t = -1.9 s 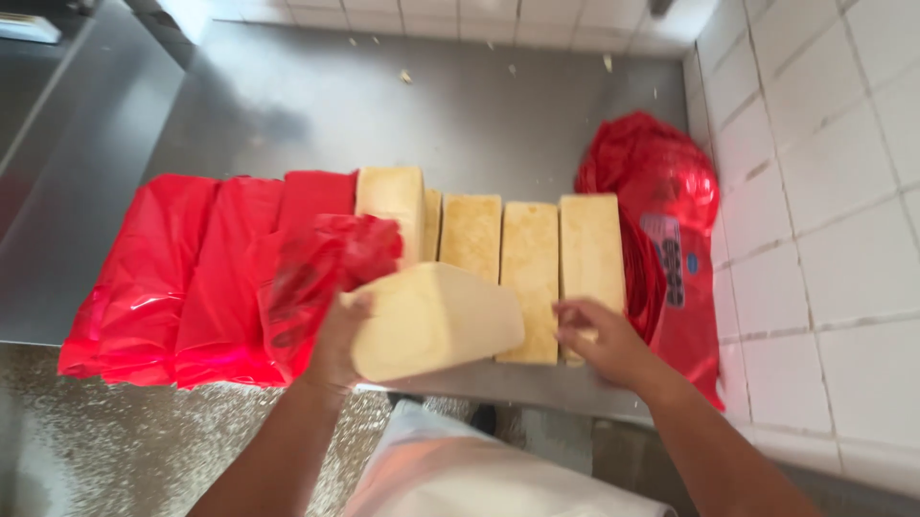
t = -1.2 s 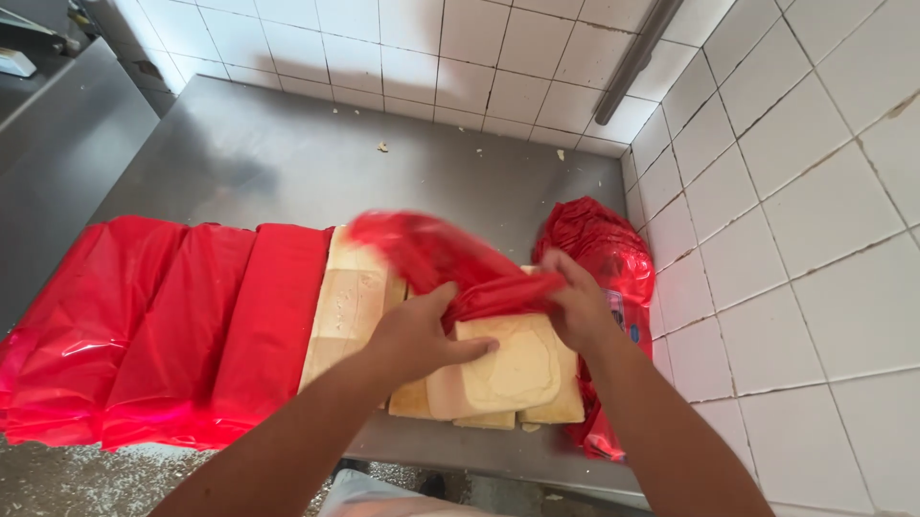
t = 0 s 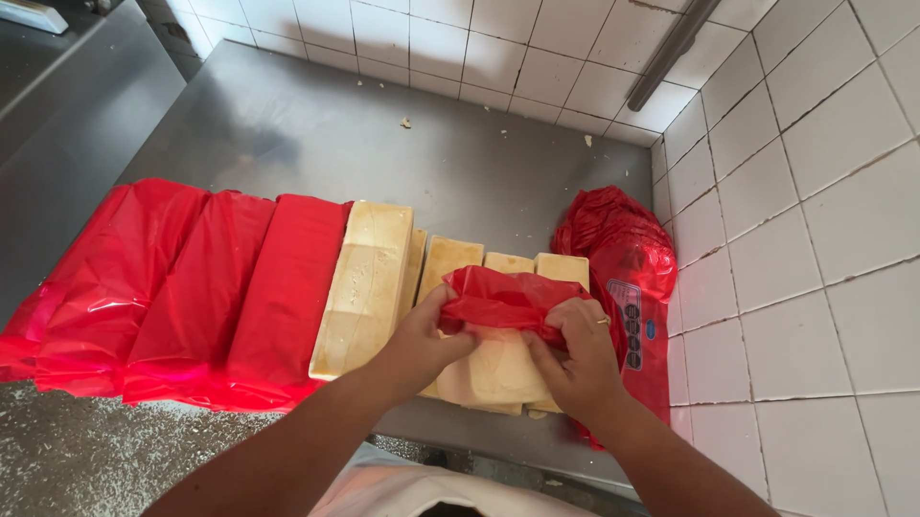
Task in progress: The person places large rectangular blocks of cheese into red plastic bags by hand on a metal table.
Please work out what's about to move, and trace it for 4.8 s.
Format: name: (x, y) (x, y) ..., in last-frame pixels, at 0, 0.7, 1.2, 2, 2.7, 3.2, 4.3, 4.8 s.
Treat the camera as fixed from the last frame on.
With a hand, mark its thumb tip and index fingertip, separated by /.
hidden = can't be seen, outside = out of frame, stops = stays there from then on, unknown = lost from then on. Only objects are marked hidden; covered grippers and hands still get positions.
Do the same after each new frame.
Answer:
pale yellow cheese block: (499, 368) (491, 364) (487, 364) (483, 364) (490, 359) (503, 362) (507, 351) (511, 306)
red plastic bag: (510, 302) (511, 302) (509, 301) (511, 299) (501, 297) (500, 339) (514, 341) (514, 294)
left hand: (476, 335)/(470, 321) (475, 336)/(469, 320) (485, 337)/(472, 318) (486, 338)/(470, 316) (453, 334)/(459, 313) (430, 422)/(461, 403) (502, 412)/(482, 315) (451, 391)/(469, 328)
right hand: (531, 331)/(547, 337) (525, 344)/(546, 328) (518, 346)/(542, 329) (515, 344)/(539, 330) (528, 352)/(548, 326) (556, 407)/(567, 400) (497, 407)/(504, 356) unknown

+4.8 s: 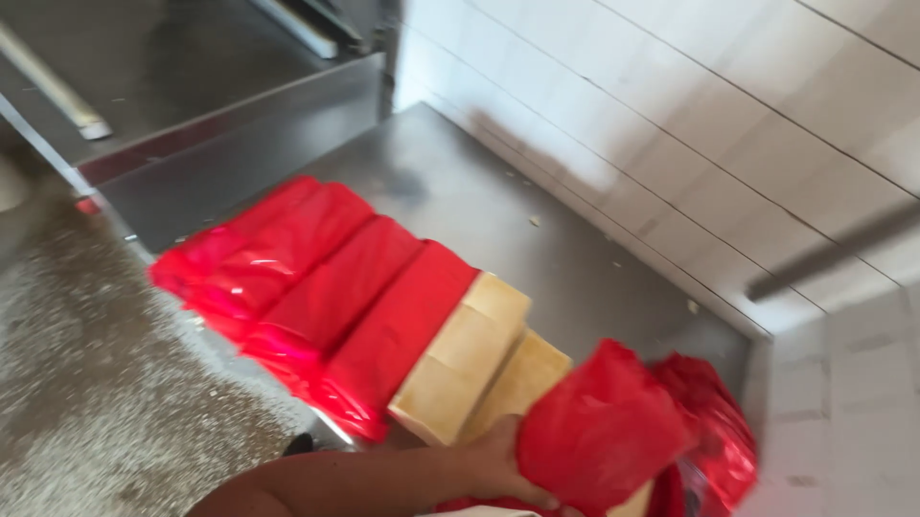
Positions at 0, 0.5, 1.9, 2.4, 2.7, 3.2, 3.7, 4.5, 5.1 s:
pale yellow cheese block: (597, 438) (371, 279) (234, 219) stops
red plastic bag: (604, 428) (374, 267) (234, 219) stops
red plastic bag: (719, 445) (719, 445) (719, 445) outside outside outside outside outside (246, 382)
left hand: (555, 502)/(572, 445) (315, 289)/(328, 257) unknown

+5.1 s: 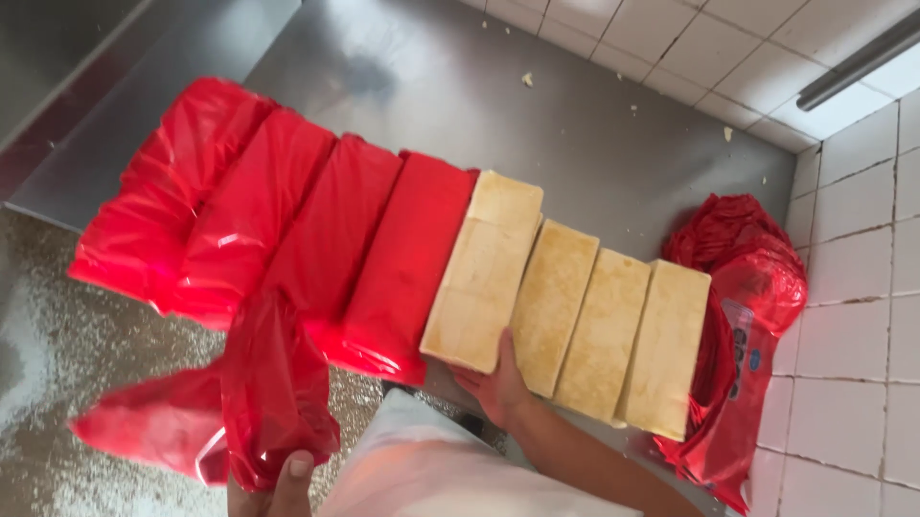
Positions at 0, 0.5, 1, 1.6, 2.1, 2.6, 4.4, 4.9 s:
pale yellow cheese block: (483, 270) (510, 271) (527, 302) (526, 301) (524, 300) (523, 299) (588, 278) (632, 315)
red plastic bag: (237, 402) (314, 337) (365, 337) (370, 345) (406, 343) (408, 343) (468, 180) (547, 191)
left hand: (310, 455)/(265, 414) (431, 388)/(404, 391) (458, 405)/(442, 402) (460, 409)/(450, 406) (514, 403)/(495, 376) (509, 399)/(492, 370) (619, 200)/(570, 184) (710, 253)/(650, 220)
right hand: (511, 333)/(474, 334) (534, 335)/(520, 327) (555, 372)/(569, 337) (575, 368)/(569, 338) (552, 372)/(560, 342) (547, 360)/(562, 344) unknown

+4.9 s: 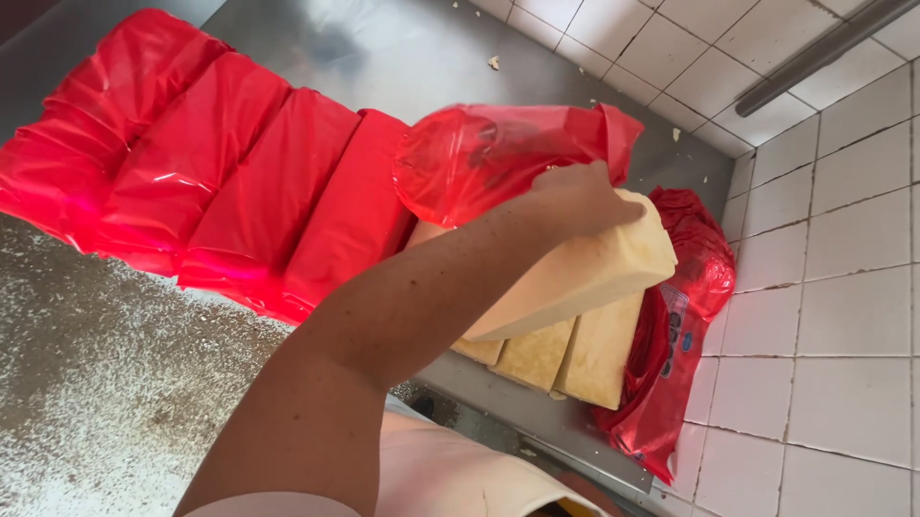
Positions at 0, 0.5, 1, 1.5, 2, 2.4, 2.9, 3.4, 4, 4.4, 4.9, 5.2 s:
pale yellow cheese block: (575, 273) (577, 280) (570, 285) (573, 284) (575, 291) (575, 292) (594, 290) (554, 273) (416, 269) (392, 277) (500, 316) (498, 313)
red plastic bag: (503, 155) (516, 166) (501, 182) (473, 214) (477, 214) (480, 217) (482, 194) (506, 156) (400, 138) (359, 151) (500, 190) (502, 204)
left hand: (648, 214)/(598, 187) (649, 229)/(603, 203) (655, 227)/(593, 217) (636, 241)/(582, 241) (644, 246)/(586, 244) (644, 252)/(587, 247) (628, 254)/(576, 238) (611, 204)/(594, 194) (360, 207)/(383, 204) (326, 225)/(353, 216) (496, 295)/(508, 257) (499, 295)/(483, 237)

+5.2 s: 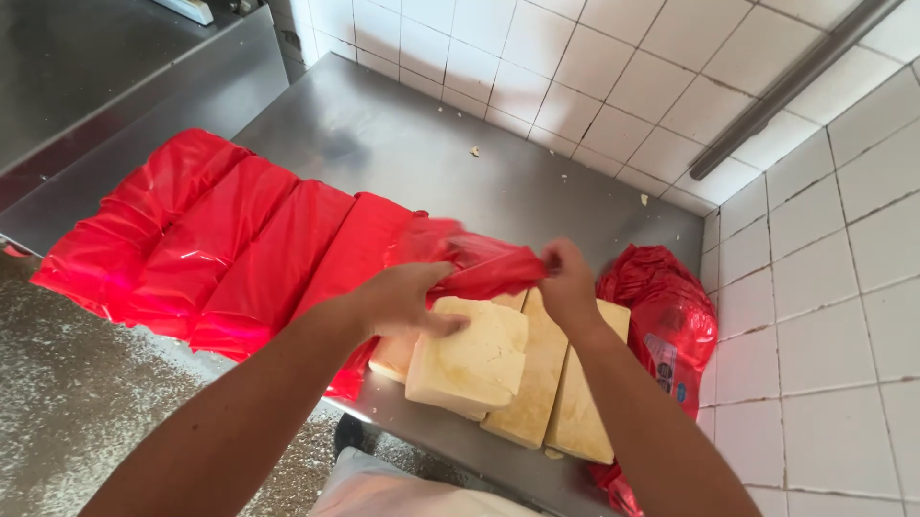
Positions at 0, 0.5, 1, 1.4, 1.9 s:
pale yellow cheese block: (469, 355) (480, 368) (477, 360) (470, 385) (473, 349)
red plastic bag: (471, 261) (493, 304) (508, 293) (475, 375) (479, 336)
left hand: (465, 336)/(454, 289) (432, 416)/(437, 320) (425, 391)/(410, 372) (397, 428)/(412, 380) (432, 407)/(431, 335)
right hand: (529, 268)/(543, 264) (529, 436)/(543, 334) (498, 484)/(507, 474) (488, 470)/(501, 414) (447, 400)/(447, 381)

